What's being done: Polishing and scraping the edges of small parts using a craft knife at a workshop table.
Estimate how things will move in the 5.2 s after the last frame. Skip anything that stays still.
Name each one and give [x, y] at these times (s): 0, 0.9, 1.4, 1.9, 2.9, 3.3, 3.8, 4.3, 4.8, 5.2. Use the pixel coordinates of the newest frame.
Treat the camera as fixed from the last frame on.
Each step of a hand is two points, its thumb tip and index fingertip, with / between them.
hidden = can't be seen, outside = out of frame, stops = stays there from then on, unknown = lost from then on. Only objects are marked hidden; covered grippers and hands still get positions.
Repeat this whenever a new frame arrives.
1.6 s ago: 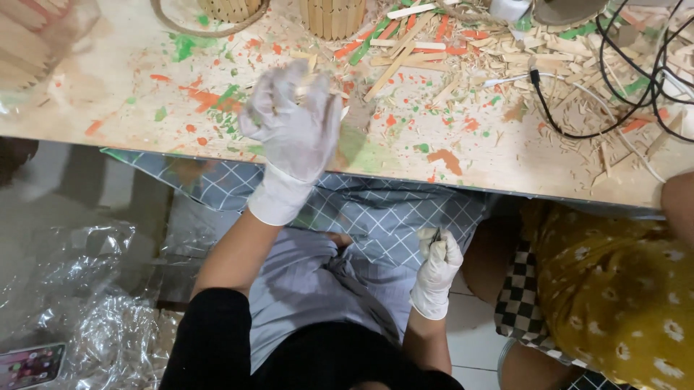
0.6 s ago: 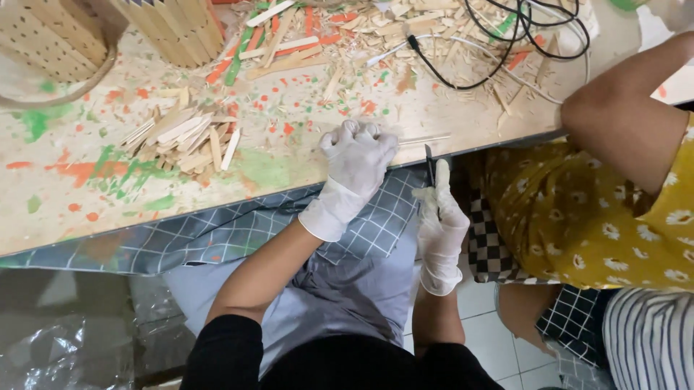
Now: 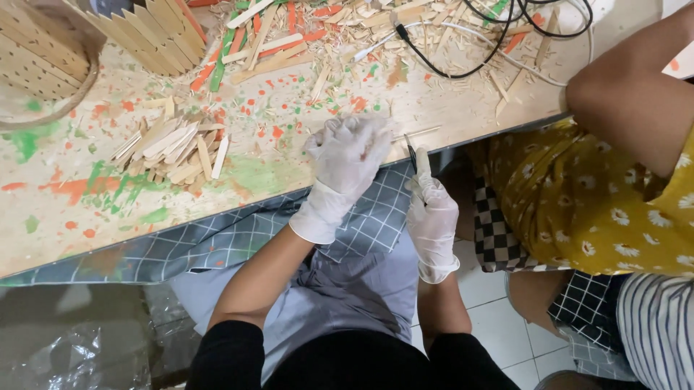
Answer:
black craft knife: [413, 158] [410, 156] [406, 156] [403, 156] [459, 193] [428, 197] [430, 215] [386, 275] [379, 244] [371, 240]
wooden craft stick: [410, 134] [413, 132] [413, 132] [414, 144] [382, 222] [350, 223] [336, 220] [328, 221] [345, 286] [301, 240]
short wooden stick piece: hidden hidden hidden hidden hidden hidden hidden hidden [357, 265] [397, 148]
left hand: [392, 137]/[375, 133] [392, 137]/[390, 146] [393, 138]/[392, 149] [394, 145]/[393, 150] [371, 219]/[368, 216] [346, 217]/[343, 215] [329, 218]/[322, 225] [328, 223]/[328, 222] [349, 280]/[350, 284] [313, 243]/[325, 243]
right hand: [416, 190]/[414, 167] [414, 192]/[414, 172] [416, 202]/[414, 154] [410, 188]/[413, 177] [416, 199]/[424, 177] [384, 202]/[390, 189] [377, 204]/[382, 199] [357, 243]/[368, 251] [397, 223]/[409, 236] [402, 159]/[409, 168]

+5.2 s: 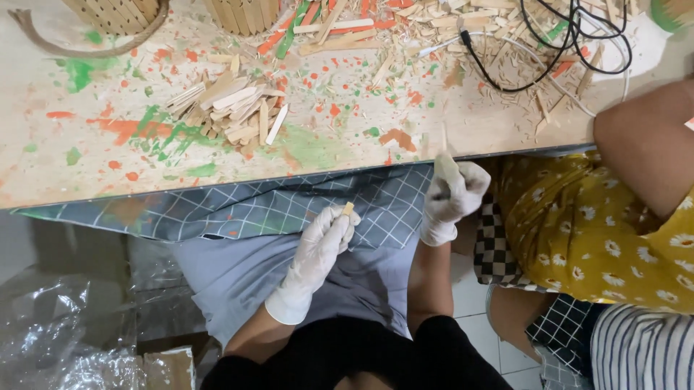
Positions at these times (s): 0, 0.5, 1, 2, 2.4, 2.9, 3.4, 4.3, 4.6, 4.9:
black craft knife: [407, 224] [399, 218] [380, 230] [378, 236] [387, 215] [378, 237] [389, 230] [409, 209] [416, 208] [435, 198]
wooden craft stick: [347, 210] [357, 214] [358, 223] [351, 230] [351, 230] [352, 231] [352, 237] [340, 226] [319, 158] [285, 123]
short wooden stick piece: [444, 141] [427, 139] stops
left hand: [347, 219]/[358, 220] [354, 224]/[364, 236] [367, 245]/[373, 256] [347, 234]/[353, 244] [380, 259]/[384, 265] [349, 233]/[355, 247] [348, 240]/[351, 255] [334, 215]/[338, 245] [320, 164]/[312, 159] [304, 137]/[274, 113]
right hand: [442, 153]/[450, 162] [392, 224]/[391, 202] [379, 227]/[382, 225] [371, 240]/[374, 236] [374, 210]/[371, 220] [371, 239]/[370, 235] [387, 231]/[381, 229] [411, 209]/[395, 217] [420, 210]/[403, 217] [424, 194]/[421, 191]

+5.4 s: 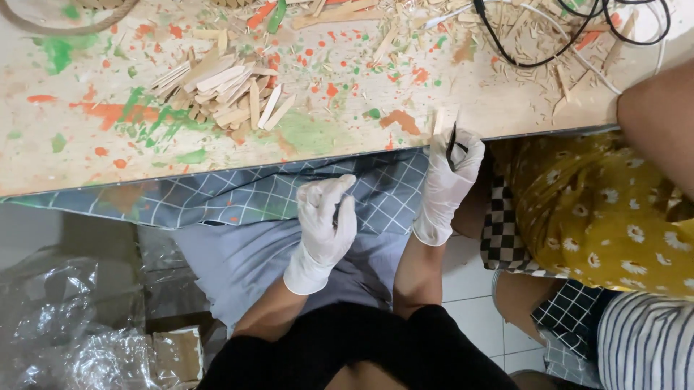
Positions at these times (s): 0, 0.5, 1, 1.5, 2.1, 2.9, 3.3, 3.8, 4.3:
black craft knife: [452, 141] [400, 215] [397, 211] [397, 209] [387, 220] [388, 225] [404, 210] [390, 224] [404, 201]
short wooden stick piece: [438, 122] [376, 188] [364, 202] [375, 216] [348, 210] [355, 215] [358, 220] [356, 218] [352, 216]
left hand: [349, 193]/[352, 180] [377, 198]/[381, 192] [361, 211]/[367, 216] [382, 230]/[385, 245] [353, 212]/[357, 227] [362, 222]/[363, 242] [357, 223]/[370, 232] [363, 220]/[367, 233] [357, 219]/[366, 226]
right hand: [433, 136]/[452, 136] [381, 205]/[389, 201] [397, 212]/[390, 209] [392, 203]/[388, 204] [385, 222]/[378, 219] [386, 226]/[382, 223] [404, 213]/[393, 215] [387, 228]/[379, 222] [406, 200]/[391, 204]

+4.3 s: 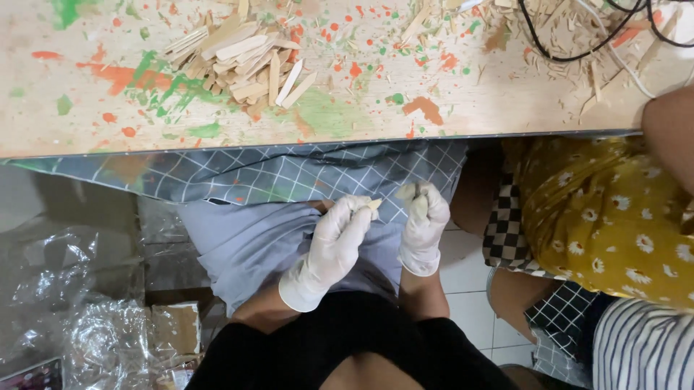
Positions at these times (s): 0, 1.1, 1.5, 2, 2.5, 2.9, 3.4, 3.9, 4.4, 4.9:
black craft knife: [418, 193] [418, 165] [395, 199] [390, 198] [386, 166] [390, 206] [419, 181] [420, 200] [437, 176] [398, 202]
short wooden stick piece: [373, 205] [409, 251] [361, 186] [362, 190] [380, 230] [359, 189] [368, 203] [378, 200] [376, 201] [372, 197]
left hand: [369, 207]/[378, 215] [398, 248]/[399, 258] [358, 194]/[361, 199] [355, 194]/[351, 197] [371, 220]/[366, 219] [353, 189]/[355, 205] [370, 205]/[362, 224] [372, 203]/[367, 213] [374, 203]/[378, 213] [366, 201]/[371, 217]
right hand: [421, 192]/[403, 195] [420, 171]/[410, 185] [392, 198]/[390, 199] [389, 198]/[381, 201] [389, 177]/[383, 188] [388, 208]/[382, 207] [421, 178]/[398, 179] [382, 197]/[386, 187] [436, 175]/[410, 179] [395, 206]/[393, 204]

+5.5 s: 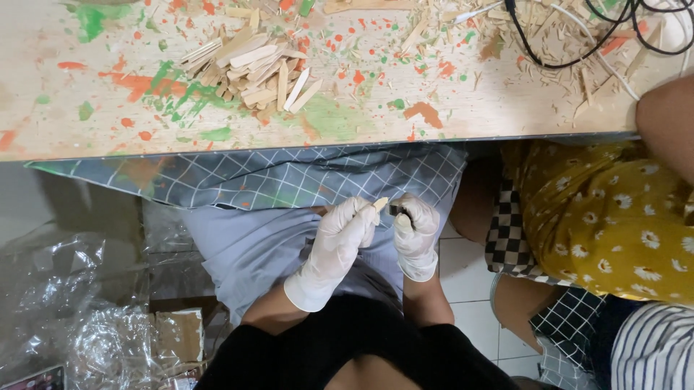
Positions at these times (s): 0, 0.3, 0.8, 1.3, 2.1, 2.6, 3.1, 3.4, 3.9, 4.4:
black craft knife: [399, 211] [420, 172] [400, 213] [423, 179] [446, 179] [462, 182] [460, 183] [458, 187] [485, 141] [474, 141]
short wooden stick piece: [378, 205] [391, 222] [378, 208] [298, 106] hidden hidden hidden hidden [282, 92] [282, 92]
wooden craft stick: hidden hidden hidden outside outside outside [367, 0] [378, 6] [476, 108] [470, 111]
long tan wooden stick: hidden hidden hidden hidden hidden hidden outside [371, 14] [359, 18] [359, 18]
left hand: [374, 205]/[380, 223] [398, 233]/[401, 246] [382, 219]/[385, 235] [302, 111]/[303, 121] [337, 31]/[334, 17] [309, 9]/outside [319, 0]/outside [343, 14]/[334, 8] [446, 107]/[431, 108] [444, 79]/[436, 89]
right hand: [397, 213]/[389, 212] [421, 177]/[402, 183] [402, 211]/[391, 212] [430, 179]/[409, 193] [456, 182]/[428, 191] [472, 182]/[441, 190] [471, 181]/[439, 189] [469, 182]/[444, 183] [481, 162]/[489, 135] [470, 160]/[476, 136]

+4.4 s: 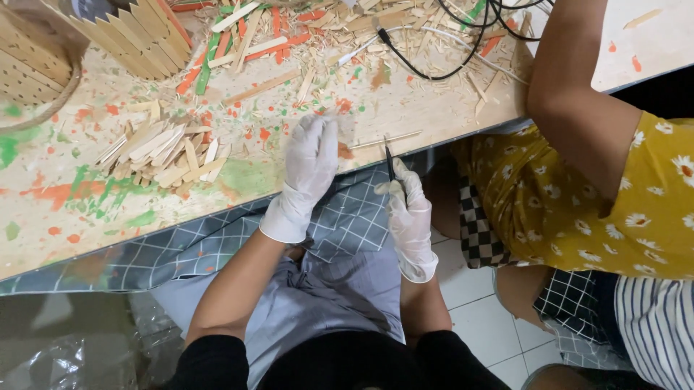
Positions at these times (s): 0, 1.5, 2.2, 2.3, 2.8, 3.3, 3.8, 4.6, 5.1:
black craft knife: [391, 168] [399, 164] [393, 154] [393, 153] [391, 152] [391, 155] [389, 155] [388, 146] [387, 149]
left hand: [340, 126]/[339, 134] [364, 143]/[366, 150] [370, 141]/[373, 149] [374, 141]/[375, 151] [377, 146]/[378, 148] [379, 150]/[378, 147] [377, 147]/[380, 140] [379, 140]/[382, 142] [374, 131]/[370, 139]
right hand: [394, 186]/[392, 163] [404, 186]/[400, 163] [398, 191]/[393, 160] [397, 185]/[392, 153] [395, 190]/[389, 164] [397, 192]/[390, 168] [397, 188]/[391, 168] [397, 182]/[392, 150] [404, 192]/[395, 146]

